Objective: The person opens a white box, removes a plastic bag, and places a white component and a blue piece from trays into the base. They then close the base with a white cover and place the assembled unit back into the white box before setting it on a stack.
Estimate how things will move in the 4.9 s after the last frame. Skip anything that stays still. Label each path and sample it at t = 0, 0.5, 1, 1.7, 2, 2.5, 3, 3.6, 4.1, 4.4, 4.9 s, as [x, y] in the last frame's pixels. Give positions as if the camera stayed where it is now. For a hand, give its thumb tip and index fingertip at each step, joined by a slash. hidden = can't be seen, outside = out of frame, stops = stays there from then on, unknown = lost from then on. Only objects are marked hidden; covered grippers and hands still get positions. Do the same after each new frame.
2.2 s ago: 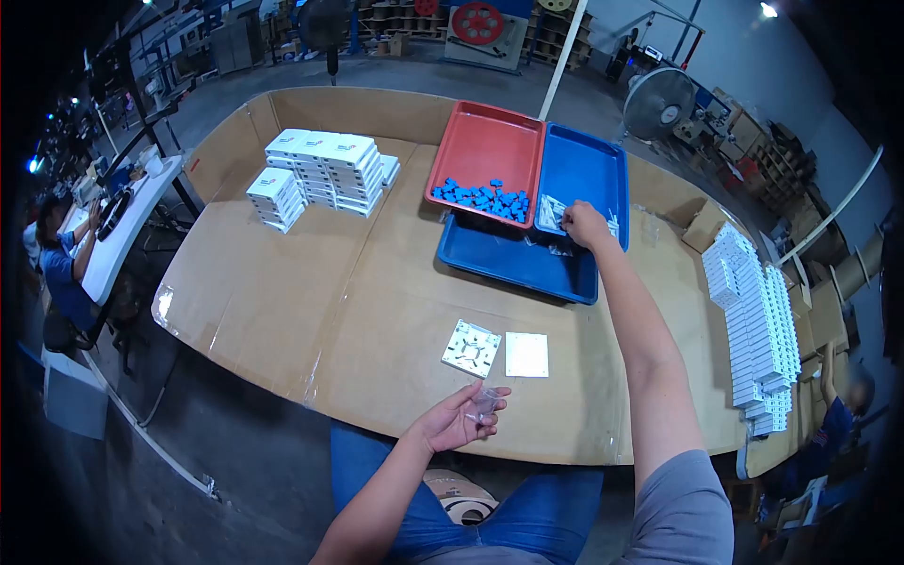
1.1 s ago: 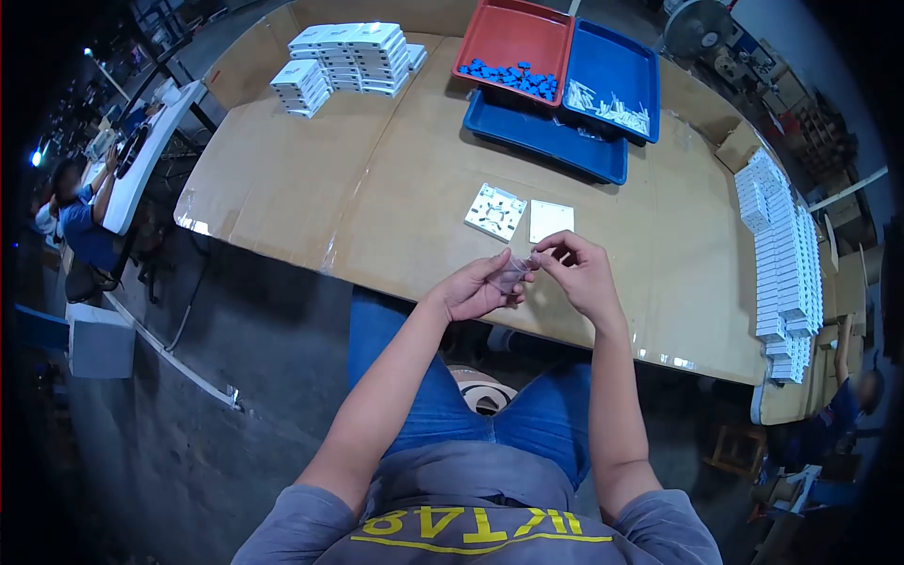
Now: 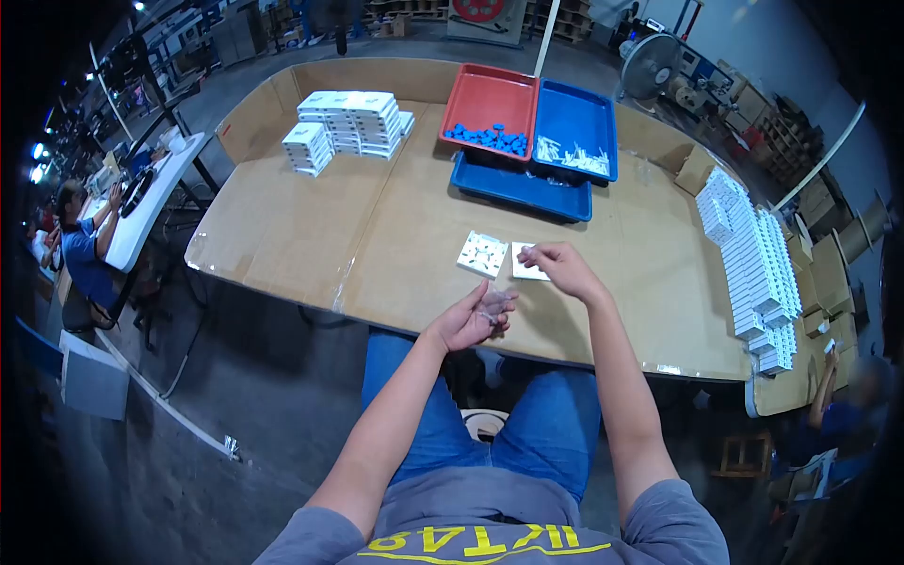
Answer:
white plastic wall plug: hidden hidden hidden [547, 277] [526, 295] hidden hidden [493, 314] [495, 307] stops
right hand: [528, 253]/[524, 261] [566, 156]/[561, 153] [559, 156]/[557, 154] [552, 278]/[553, 272] [533, 294]/[533, 287] [513, 303]/[508, 298] [496, 295]/[492, 304] [574, 177]/[570, 175] [570, 152]/[562, 155] [570, 158]/[564, 158] [562, 159]/[560, 157]

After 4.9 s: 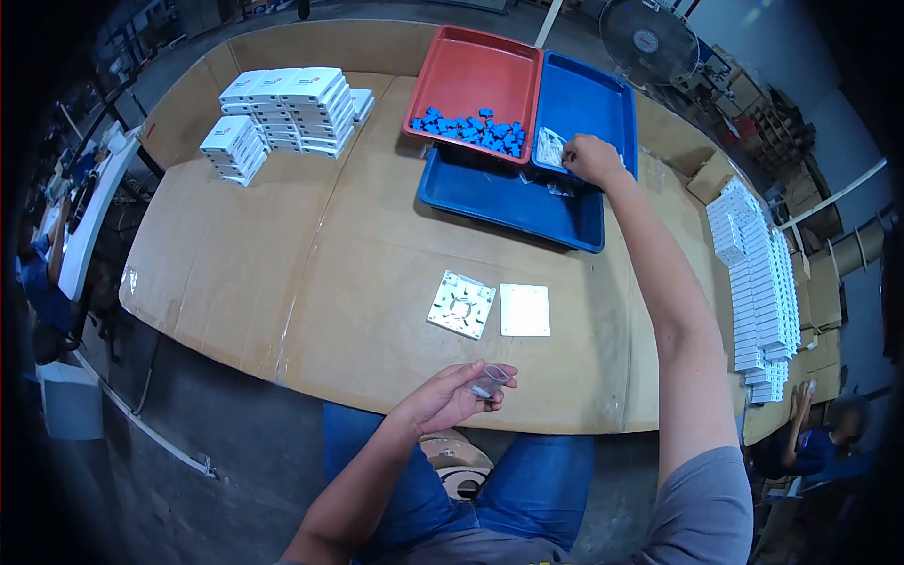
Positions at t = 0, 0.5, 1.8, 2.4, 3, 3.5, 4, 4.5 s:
small clear plastic bag: [489, 381] [488, 382] [486, 382] [487, 390] [483, 388] [475, 393] [483, 376] [484, 373]
small screw: hidden hidden [518, 356] [490, 374] hidden hidden hidden hidden
left hand: [481, 361]/[512, 373] [480, 359]/[512, 373] [473, 356]/[506, 371] [479, 365]/[506, 374] [471, 363]/[499, 370] [468, 363]/[494, 372] [469, 352]/[503, 359] [470, 351]/[506, 356]
right hand: [570, 163]/[567, 159] [564, 159]/[564, 153] [523, 362]/[522, 355] [506, 386]/[499, 378] [484, 373]/[491, 384] [480, 388]/[486, 397] [618, 194]/[614, 185] [629, 170]/[622, 164]

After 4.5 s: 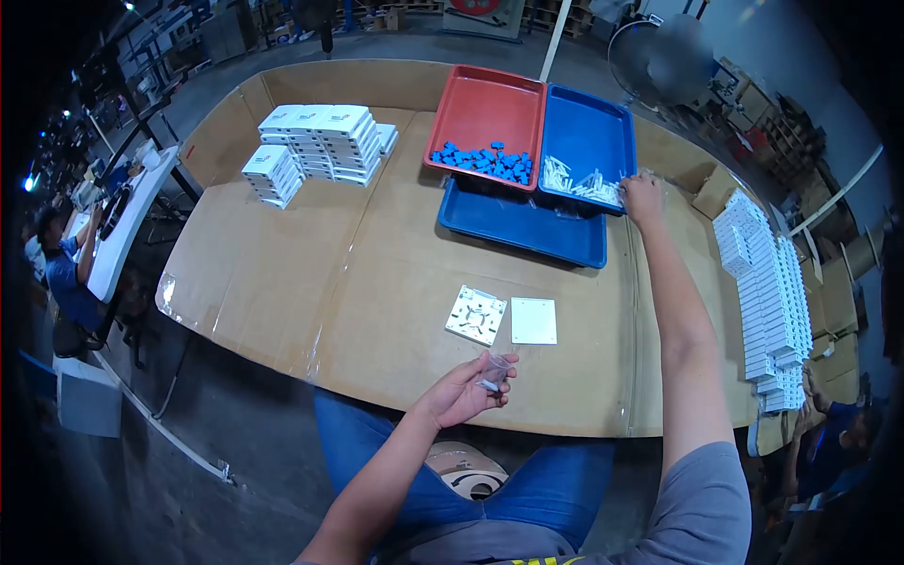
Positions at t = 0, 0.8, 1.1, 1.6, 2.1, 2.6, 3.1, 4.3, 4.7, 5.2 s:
white plastic wall plug: hidden [618, 184] [555, 313] [505, 374] hidden hidden hidden hidden hidden hidden
white plastic wall plug: hidden hidden hidden hidden hidden hidden hidden hidden [599, 145] [562, 357]
right hand: [629, 191]/[623, 185] [622, 189]/[615, 184] [560, 323]/[556, 314] [512, 374]/[511, 366] [501, 371]/[494, 372] [491, 371]/[484, 380] [495, 365]/[489, 375] [587, 180]/[585, 178] [600, 144]/[597, 145] [572, 361]/[568, 359]

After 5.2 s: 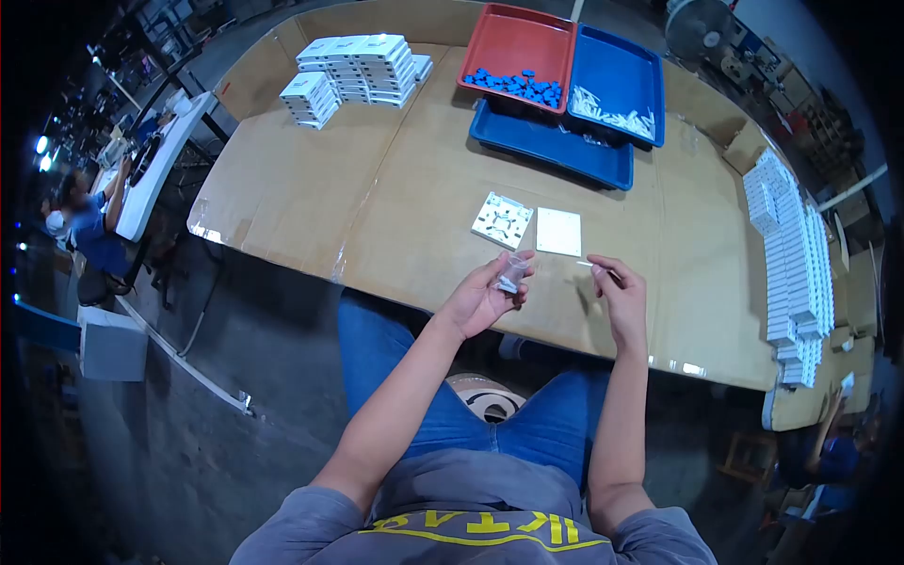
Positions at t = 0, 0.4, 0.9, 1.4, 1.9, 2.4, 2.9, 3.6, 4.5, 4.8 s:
small clear plastic bag: [513, 274] [528, 330] [532, 353] [529, 357] [532, 346] [529, 341] stops
white plastic wall plug: [585, 263] [562, 301] [542, 341] hidden hidden hidden hidden hidden hidden hidden
left hand: [500, 253]/[530, 257] [515, 304]/[546, 316] [525, 328]/[547, 341] [526, 330]/[544, 348] [529, 341]/[538, 345] [517, 329]/[519, 325] [514, 328]/[515, 319] [511, 330]/[513, 323] [530, 342]/[532, 331] [526, 340]/[529, 333]
right hand: [594, 268]/[590, 266] [579, 308]/[577, 302] [557, 344]/[554, 340] [543, 350]/[542, 347] [548, 345]/[553, 332] [545, 338]/[549, 319] [541, 336]/[540, 328] [538, 337]/[536, 330] [540, 342]/[540, 335] [539, 343]/[536, 340]

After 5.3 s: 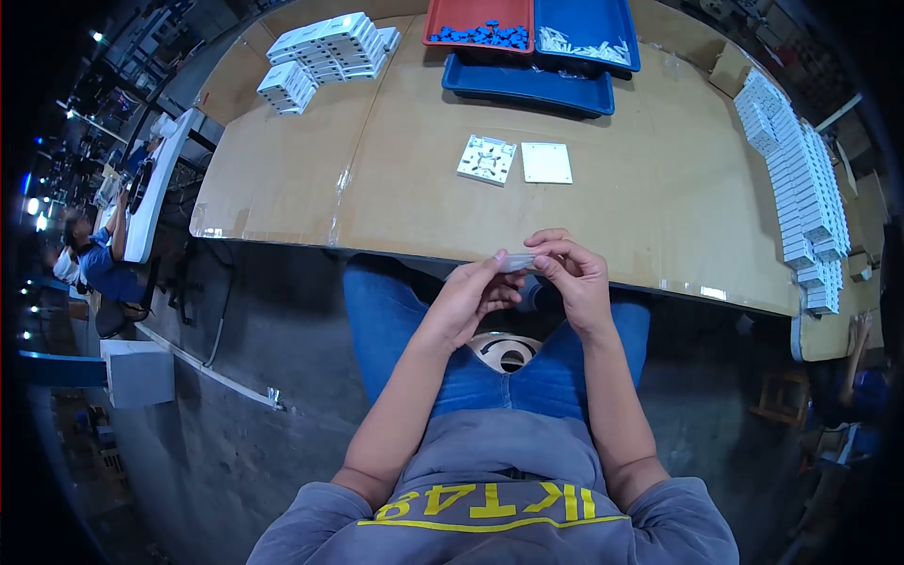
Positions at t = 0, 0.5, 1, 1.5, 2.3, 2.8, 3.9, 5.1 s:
small clear plastic bag: [518, 263] [530, 261] [529, 254] [517, 255] [511, 260] [511, 263] [492, 216] [487, 167]
left hand: [499, 256]/[520, 266] [505, 260]/[506, 255] [512, 263]/[511, 260] [502, 260]/[491, 242] [505, 263]/[502, 243] [502, 269]/[505, 250] [480, 220]/[480, 208] [477, 186]/[475, 163]
right hand: [538, 259]/[531, 253] [521, 277]/[520, 239] [524, 268]/[526, 233] [529, 257]/[529, 227] [525, 258]/[526, 230] [521, 268]/[512, 248] [508, 227]/[506, 214] [505, 165]/[507, 165]

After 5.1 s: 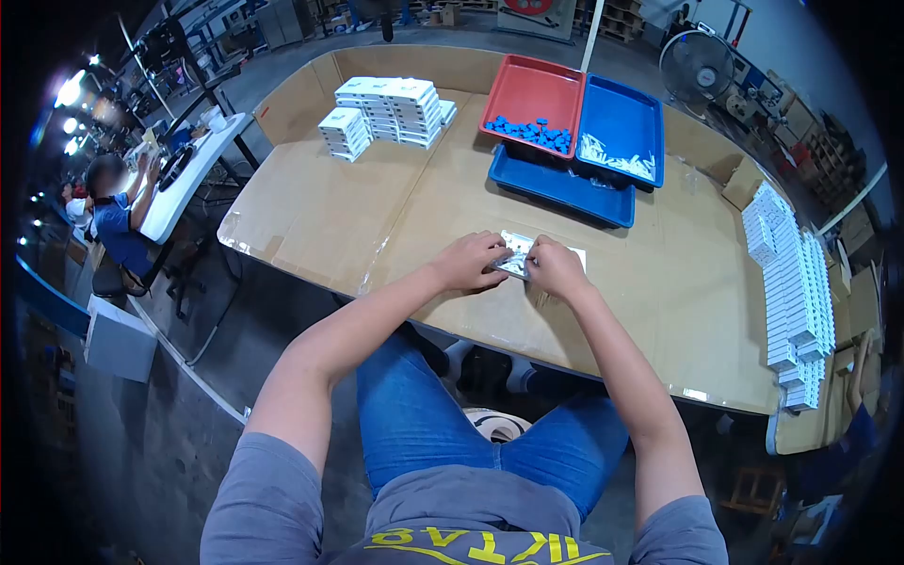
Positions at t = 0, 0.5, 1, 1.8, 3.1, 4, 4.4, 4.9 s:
white square slotted base: [514, 256] [515, 254] [513, 251] [510, 243] [516, 250] [497, 249] [494, 247] [504, 237]
small blue plastic piece: hidden hidden hidden hidden [588, 201] [499, 233] [502, 231] [511, 224]
left hand: [504, 277]/[507, 257] [506, 275]/[505, 257] [505, 274]/[504, 255] [505, 268]/[503, 223] [506, 273]/[500, 224] [505, 271]/[496, 227] [501, 269]/[496, 224] [502, 264]/[495, 219]
right hand: [531, 263]/[532, 262] [537, 263]/[537, 262] [544, 243]/[544, 242] [536, 126]/[526, 117] [595, 209]/[593, 199] [504, 242]/[505, 230] [502, 250]/[503, 236] [567, 289]/[571, 265]

